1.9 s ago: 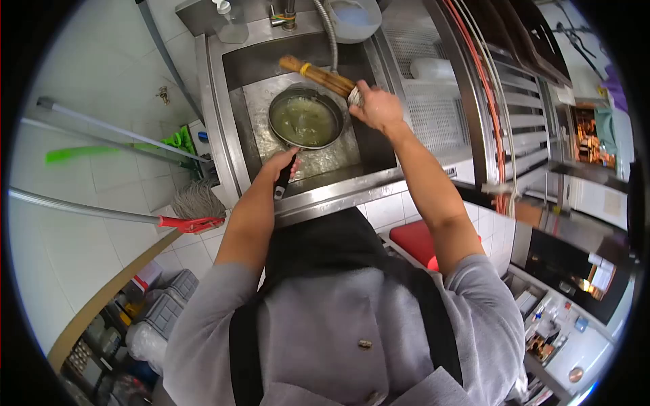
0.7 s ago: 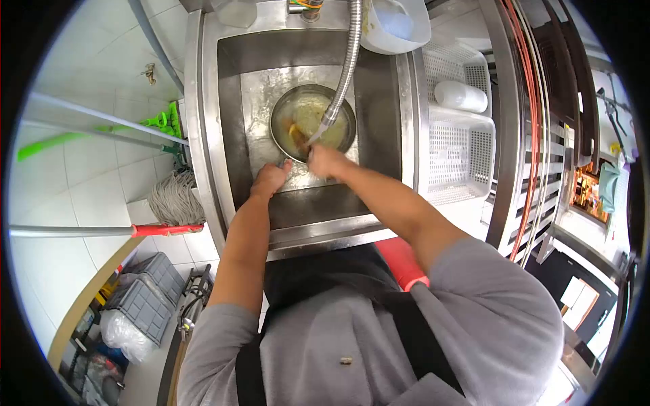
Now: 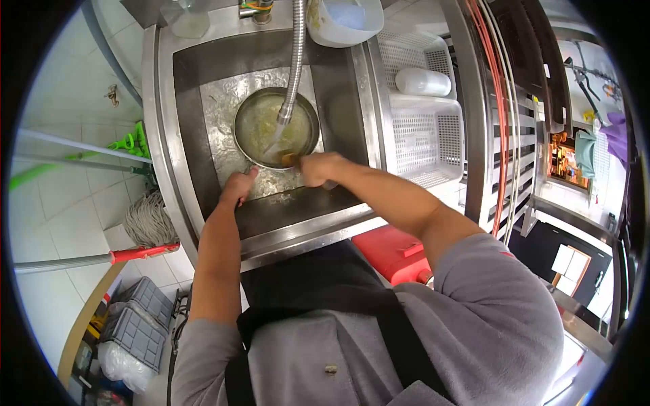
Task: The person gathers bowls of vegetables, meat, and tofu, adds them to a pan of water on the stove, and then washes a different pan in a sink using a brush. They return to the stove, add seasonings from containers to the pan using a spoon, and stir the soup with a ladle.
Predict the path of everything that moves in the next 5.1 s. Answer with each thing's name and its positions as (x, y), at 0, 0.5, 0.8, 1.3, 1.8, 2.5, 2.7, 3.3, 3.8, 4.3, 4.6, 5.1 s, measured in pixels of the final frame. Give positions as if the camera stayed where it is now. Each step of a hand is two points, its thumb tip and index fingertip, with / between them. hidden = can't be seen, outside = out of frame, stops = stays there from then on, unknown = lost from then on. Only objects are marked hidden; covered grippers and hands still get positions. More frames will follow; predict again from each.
bamboo scrubbing brush: (299, 160) (268, 147) (267, 159) (278, 135) (277, 127) (263, 151) (261, 124) (250, 128) (301, 113) (309, 119) (303, 118) (301, 153)
left hand: (256, 166)/(246, 189) (257, 166)/(247, 189) (257, 166)/(246, 185) (257, 167)/(242, 179) (257, 166)/(243, 179) (261, 164)/(250, 190) (262, 164)/(250, 190) (263, 160)/(253, 189) (256, 164)/(241, 174) (270, 178)/(267, 185) (268, 181)/(266, 185) (264, 168)/(255, 173)
right hand: (307, 166)/(305, 158) (287, 167)/(282, 147) (287, 172)/(285, 153) (296, 166)/(295, 140) (294, 161)/(293, 135) (271, 165)/(271, 142) (257, 158)/(265, 137) (248, 133)/(252, 136) (313, 124)/(302, 104) (317, 152)/(319, 126) (310, 153)/(315, 124) (308, 165)/(310, 136)

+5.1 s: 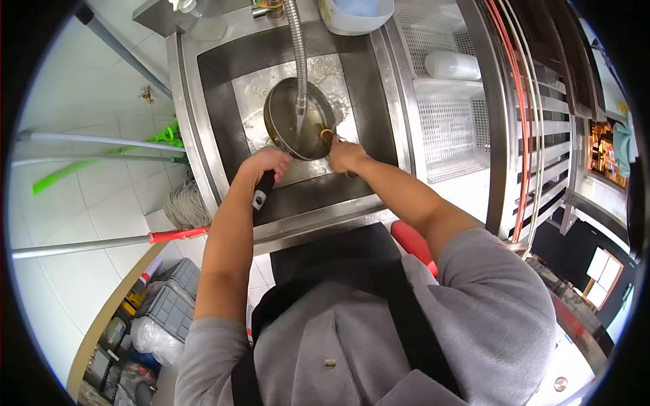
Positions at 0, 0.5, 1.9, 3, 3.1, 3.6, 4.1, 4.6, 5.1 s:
frying pan with black handle: (300, 119) (310, 116) (310, 107) (312, 110) (312, 110) (312, 109) (312, 111) stops
bamboo scrubbing brush: (331, 140) (284, 128) (297, 111) (326, 112) (310, 129) (314, 118) (335, 120) (335, 119) (338, 138)
left hand: (293, 156)/(284, 161) (295, 169)/(289, 174) (284, 161)/(284, 163) (286, 161)/(285, 160) (284, 160)/(284, 163) (286, 160)/(284, 159) stops
right hand: (338, 152)/(340, 124) (285, 133)/(295, 127) (315, 142)/(312, 129) (327, 138)/(329, 115) (321, 145)/(320, 122) (324, 143)/(326, 129) (337, 147)/(342, 121) (335, 146)/(338, 122) (343, 158)/(344, 135)

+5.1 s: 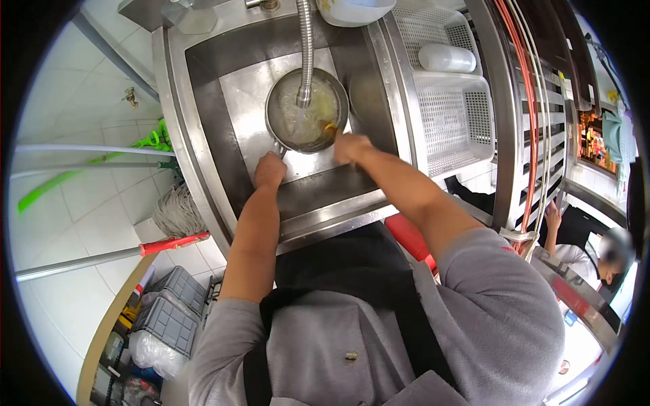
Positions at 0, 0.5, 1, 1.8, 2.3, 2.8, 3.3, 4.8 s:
bamboo scrubbing brush: (335, 134) (325, 147) (320, 145) (333, 149) (317, 162) (335, 134) (330, 107) (313, 148)
left hand: (276, 160)/(273, 157) (278, 161)/(275, 161) (278, 162)/(274, 160) (277, 169)/(277, 158) (274, 172)/(272, 160) (276, 166)/(272, 155) (280, 173)/(274, 177) (279, 163)/(278, 171)
right hand: (341, 154)/(341, 130) (333, 164)/(332, 154) (337, 160)/(335, 157) (328, 168)/(330, 156) (321, 168)/(325, 161) (339, 149)/(343, 133) (339, 131)/(325, 104) (326, 154)/(325, 132)

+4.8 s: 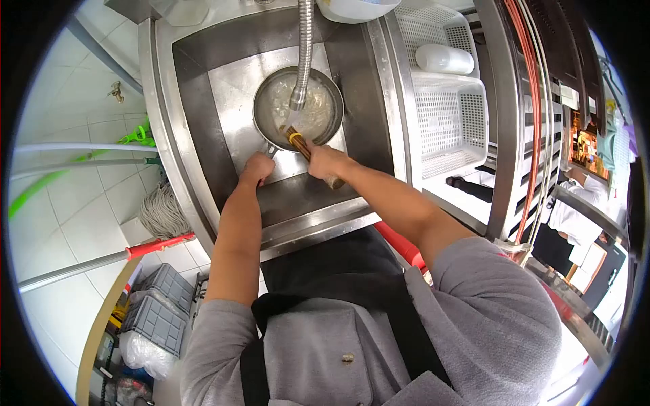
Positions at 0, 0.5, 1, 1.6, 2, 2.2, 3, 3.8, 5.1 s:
frying pan with black handle: (298, 109) (299, 109) (300, 110) (297, 109) (296, 108) (298, 110) (297, 103) (295, 105) (271, 128)
bamboo scrubbing brush: (304, 147) (311, 143) (323, 135) (291, 123) (291, 106) (318, 146) (308, 138) (314, 142) (335, 156)
left hand: (267, 162)/(266, 170) (266, 163)/(266, 171) (268, 162)/(267, 170) (266, 164)/(267, 173) (266, 166)/(265, 173) (267, 164)/(267, 172) (267, 158)/(266, 165) (269, 162)/(268, 170) (283, 182)/(283, 191)
right hand: (317, 154)/(316, 131) (323, 157)/(326, 130) (331, 152)/(332, 130) (305, 140)/(296, 121) (300, 131)/(300, 116) (328, 151)/(326, 142) (325, 134)/(302, 122) (327, 145)/(323, 138) (343, 159)/(339, 146)

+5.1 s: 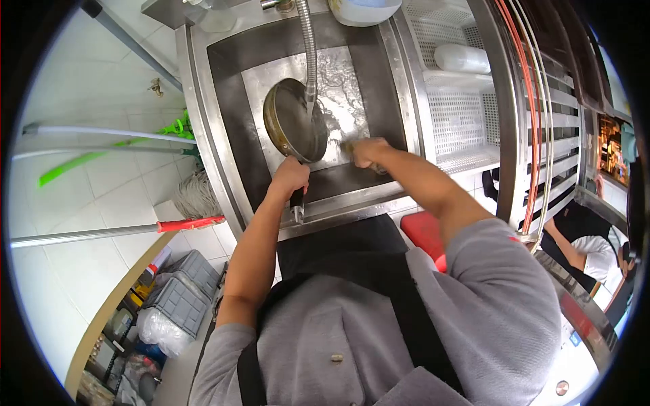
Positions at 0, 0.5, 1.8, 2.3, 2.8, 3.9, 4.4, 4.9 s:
frying pan with black handle: (295, 121) (302, 97) (324, 112) (324, 100) (322, 100) hidden (216, 114) (149, 293)
bamboo scrubbing brush: (356, 150) (334, 135) (348, 101) (311, 104) (313, 102) hidden hidden hidden
faucet lever handle: (270, 4) (270, 4) (270, 4) (270, 4) (270, 4) (270, 4) (270, 4) outside
left hand: (305, 169)/(305, 177) (291, 152)/(284, 145) (301, 161)/(294, 164) (298, 153)/(294, 155) (311, 140)/(306, 151) unknown
right hand: (364, 153)/(361, 141) (344, 144)/(335, 127) (350, 109)/(345, 92) (333, 117)/(324, 108) (320, 116)/(321, 110) unknown

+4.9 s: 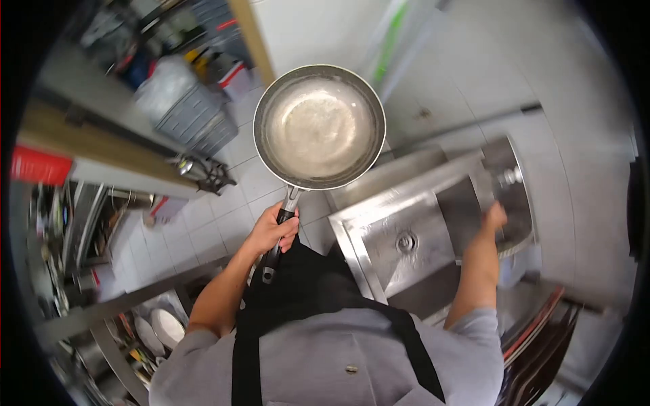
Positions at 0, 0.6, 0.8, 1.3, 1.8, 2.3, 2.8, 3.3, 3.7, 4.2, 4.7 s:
frying pan with black handle: (319, 128) (181, 202) (162, 229) (118, 259) (93, 268) (83, 251) (93, 240) hidden hidden hidden hidden
steel ladle with wooden handle: hidden hidden (69, 194) (69, 194) (69, 194) (69, 194) (69, 194) (68, 192) (67, 183) (51, 258) (64, 317)
left hand: (298, 218)/(295, 215) (191, 193)/(190, 194) (167, 215)/(166, 215) (124, 245)/(124, 244) (99, 254)/(103, 253) (97, 292)/(102, 292) (84, 295)/(88, 295) (80, 278)/(82, 276) (60, 267)/(60, 265) (42, 260)/(39, 260) (62, 315)/(63, 314)
right hand: (492, 200)/(491, 202) (267, 140)/(267, 138) (181, 143)/(182, 143) (109, 236)/(113, 234) (98, 260)/(98, 259) (91, 262)/(90, 260) (94, 249)/(95, 248) (64, 214)/(64, 210) (64, 207)/(65, 203) (37, 254)/(37, 252) (52, 271)/(51, 266)

